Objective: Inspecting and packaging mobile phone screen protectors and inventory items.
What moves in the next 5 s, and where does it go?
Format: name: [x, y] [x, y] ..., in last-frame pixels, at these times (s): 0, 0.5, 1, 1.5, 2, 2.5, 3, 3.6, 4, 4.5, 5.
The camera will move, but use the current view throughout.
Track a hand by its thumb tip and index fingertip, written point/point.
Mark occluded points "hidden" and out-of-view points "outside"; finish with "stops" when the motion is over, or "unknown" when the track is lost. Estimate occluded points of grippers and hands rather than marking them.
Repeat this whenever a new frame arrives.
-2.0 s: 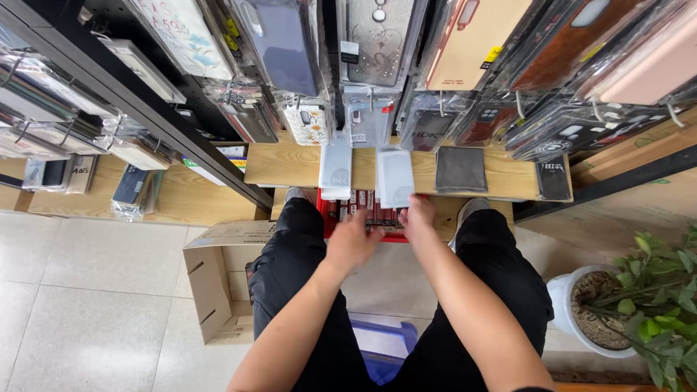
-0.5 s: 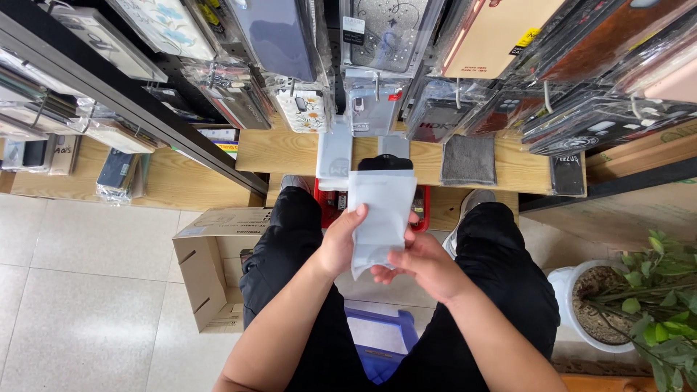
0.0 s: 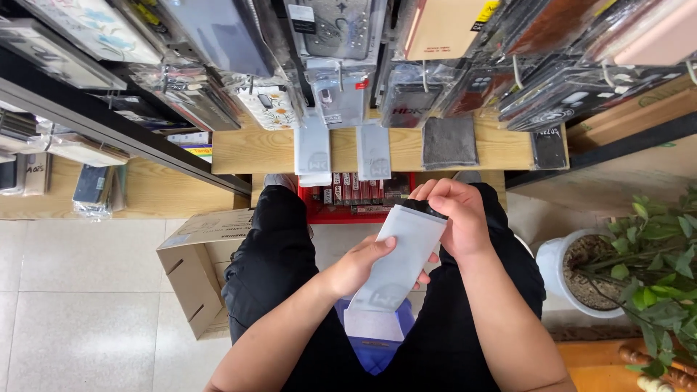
white sleeve with round logo: [399, 259] [409, 278] [409, 282] [387, 299] [378, 273] [371, 258] [348, 224] [340, 223] [366, 236] [342, 219] [349, 224]
black screen protector with eagle print: [420, 209] [436, 212] [479, 185] [398, 240] [382, 241] [375, 238] [360, 227] [342, 217] [374, 241] [349, 221] [355, 227]
left hand: [412, 238]/[433, 245] [409, 244]/[450, 266] [402, 253]/[447, 261] [379, 217]/[429, 229] [355, 204]/[407, 215] [348, 202]/[397, 207] [329, 192]/[378, 191] [313, 191]/[367, 193] [354, 205]/[394, 209] [319, 184]/[365, 189] [331, 184]/[380, 192]
right hand: [432, 202]/[436, 210] [468, 174]/[433, 164] [539, 139]/[503, 136] [436, 168]/[400, 179] [434, 198]/[405, 166] [400, 229]/[387, 176] [372, 267]/[351, 218] [373, 297]/[344, 248] [386, 241]/[373, 190] [346, 319]/[321, 269] [361, 297]/[332, 255]

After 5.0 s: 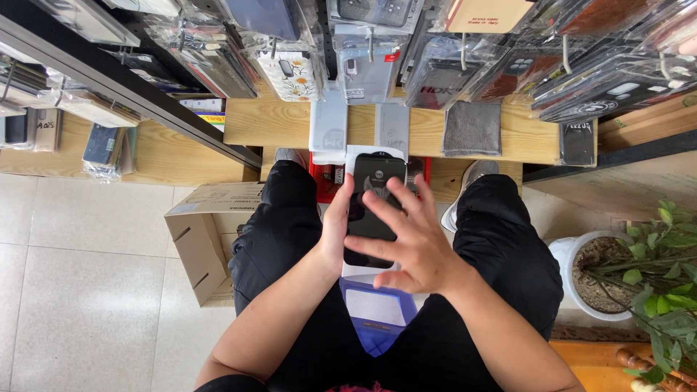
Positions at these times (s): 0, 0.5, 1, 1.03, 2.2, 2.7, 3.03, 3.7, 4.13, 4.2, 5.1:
white sleeve with round logo: [368, 207] [386, 225] [368, 206] [368, 207] [387, 226] [378, 217] [381, 220] [337, 188] [330, 185] [333, 186] [335, 193]
black screen protector with eagle print: [374, 210] [393, 231] [372, 205] [374, 207] [391, 228] [384, 217] [387, 222] [340, 183] [334, 178] [337, 179] [338, 184]
left hand: [352, 163]/[403, 175] [377, 186]/[425, 210] [346, 168]/[398, 178] [349, 169]/[401, 178] [363, 180]/[420, 209] [366, 181]/[406, 194] [367, 184]/[403, 191] [315, 158]/[366, 155] [300, 153]/[349, 139] [303, 157]/[357, 144] [295, 161]/[360, 152]
right hand: [375, 284]/[347, 238] [430, 216]/[416, 159] [369, 301]/[337, 252] [371, 295]/[340, 245] [443, 172]/[441, 151] [432, 199]/[437, 157] [422, 219]/[416, 161] [379, 275]/[365, 215] [373, 288]/[355, 235] [368, 292]/[350, 239] [388, 271]/[379, 219]

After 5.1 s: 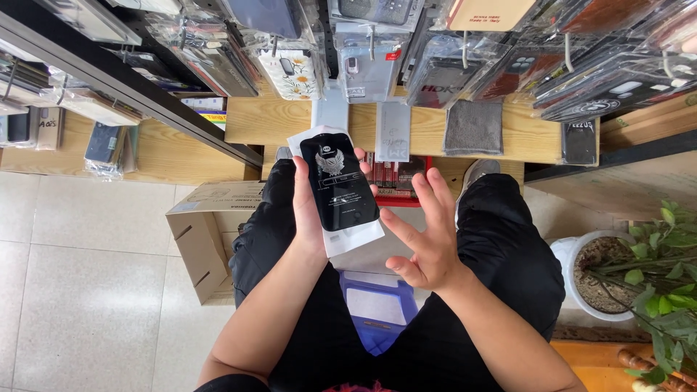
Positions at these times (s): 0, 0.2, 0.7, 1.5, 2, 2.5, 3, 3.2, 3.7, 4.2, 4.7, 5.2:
white sleeve with round logo: [335, 192] [329, 190] [310, 179] [341, 187] [353, 192] [398, 207] [378, 189] [363, 192] [372, 192] [378, 196] [377, 205] [385, 215]
black screen protector with eagle print: [339, 182] [337, 182] [339, 183] [357, 210] [377, 218] [401, 227] [411, 209] [438, 203] stops
left hand: [296, 159]/[361, 150] [294, 161]/[355, 152] [321, 170]/[332, 148] [355, 171]/[351, 146] [369, 180]/[365, 146] [424, 257]/[414, 176] [388, 204]/[383, 157] [362, 181]/[376, 157] [377, 174]/[378, 181] [384, 178]/[377, 193] [385, 181]/[380, 196] [395, 197]/[391, 203]
right hand: [389, 269]/[379, 217] [381, 278]/[368, 230] [372, 296]/[354, 249] [379, 301]/[357, 254] [389, 298]/[361, 249] [436, 221]/[429, 168] [438, 186]/[410, 157] [486, 173]/[415, 169] [493, 186]/[409, 184] [489, 171]/[405, 181] [499, 187]/[418, 184] [473, 198]/[452, 150]

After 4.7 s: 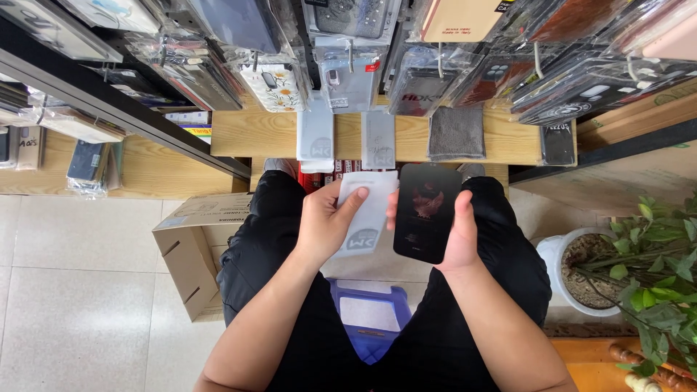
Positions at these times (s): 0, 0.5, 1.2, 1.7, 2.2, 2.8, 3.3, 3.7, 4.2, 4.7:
white sleeve with round logo: [363, 212] [370, 222] [373, 215] [363, 209] [371, 214] [369, 232] [382, 225] [377, 225] [341, 202] [370, 230]
black screen protector with eagle print: [426, 213] [426, 210] [459, 187] [443, 184] [430, 185] hidden hidden hidden hidden hidden
left hand: [369, 189]/[365, 203] [380, 203]/[376, 210] [376, 200]/[379, 198] [375, 203]/[383, 200] [383, 209]/[387, 204] [376, 196]/[378, 195] [392, 218]/[388, 207] [390, 214]/[386, 204] [317, 161]/[327, 176] [372, 192]/[367, 208]
right hand: [479, 190]/[402, 190] [454, 202]/[433, 156] [509, 173]/[500, 137] [495, 169]/[483, 150] [453, 173]/[475, 153] [379, 215]/[380, 187] [397, 200]/[408, 184] [385, 204]/[390, 192] [343, 250]/[342, 265] [373, 207]/[368, 222]

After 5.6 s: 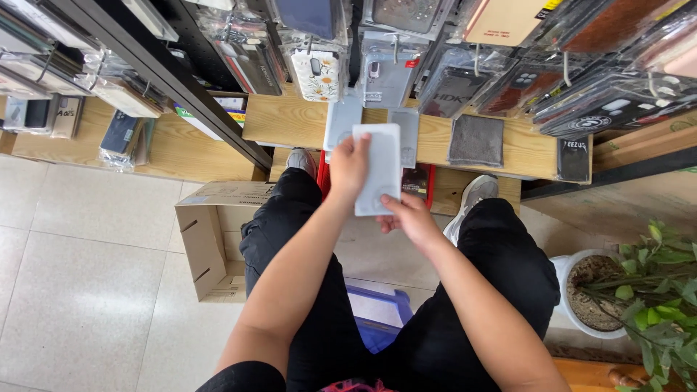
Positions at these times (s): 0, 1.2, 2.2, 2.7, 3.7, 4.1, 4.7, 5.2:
white sleeve with round logo: [377, 170] [347, 124] [347, 108] stops
white sleeve with handwriting: [405, 136] [399, 139] [382, 159] [401, 174] [424, 210] [426, 223] [407, 237] [398, 189]
black screen protector with eagle print: hidden hidden hidden [409, 125] [450, 153] [480, 147] [418, 191] [400, 190]
left hand: [358, 131]/[363, 139] [356, 128]/[335, 118] [358, 119]/[420, 133] [400, 146]/[427, 161] [425, 192]/[463, 199] [429, 209]/[467, 216] [397, 163]/[446, 184] [381, 148]/[426, 167]
right hand: [377, 196]/[375, 202] [403, 161]/[404, 167] [395, 212]/[392, 212] [397, 203]/[396, 200] [498, 132]/[454, 118] [552, 104]/[515, 91] [467, 132]/[437, 127] [437, 158]/[423, 121]

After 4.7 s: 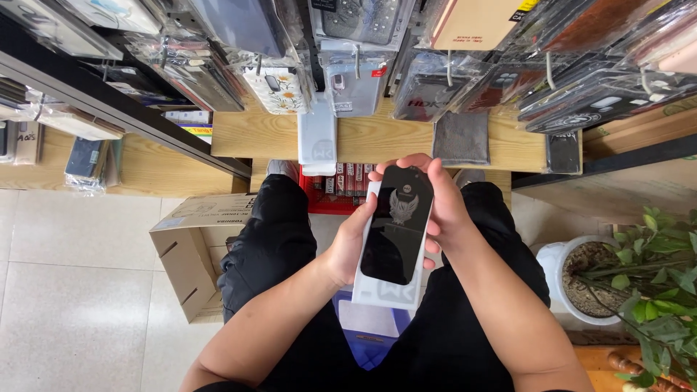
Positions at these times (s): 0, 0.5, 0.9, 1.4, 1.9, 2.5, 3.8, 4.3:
white sleeve with handwriting: [388, 281] [375, 226] [367, 219] [333, 191] [358, 207] [351, 189] [359, 194] [369, 190]
black screen protector with eagle print: [397, 224] [379, 225] [371, 220] [336, 196] [361, 213] [349, 202] [356, 207] [381, 229]
left hand: [372, 196]/[428, 214] [354, 180]/[405, 197] [343, 176]/[384, 182] [297, 154]/[354, 157] [339, 168]/[388, 179] [318, 161]/[375, 169] [337, 162]/[383, 170] [367, 183]/[393, 186]
right hand: [448, 156]/[414, 150] [414, 196]/[397, 148] [388, 230]/[365, 179] [352, 306]/[318, 260] [376, 250]/[349, 206] [357, 308]/[321, 258] [362, 262]/[333, 214] [390, 227]/[374, 168]

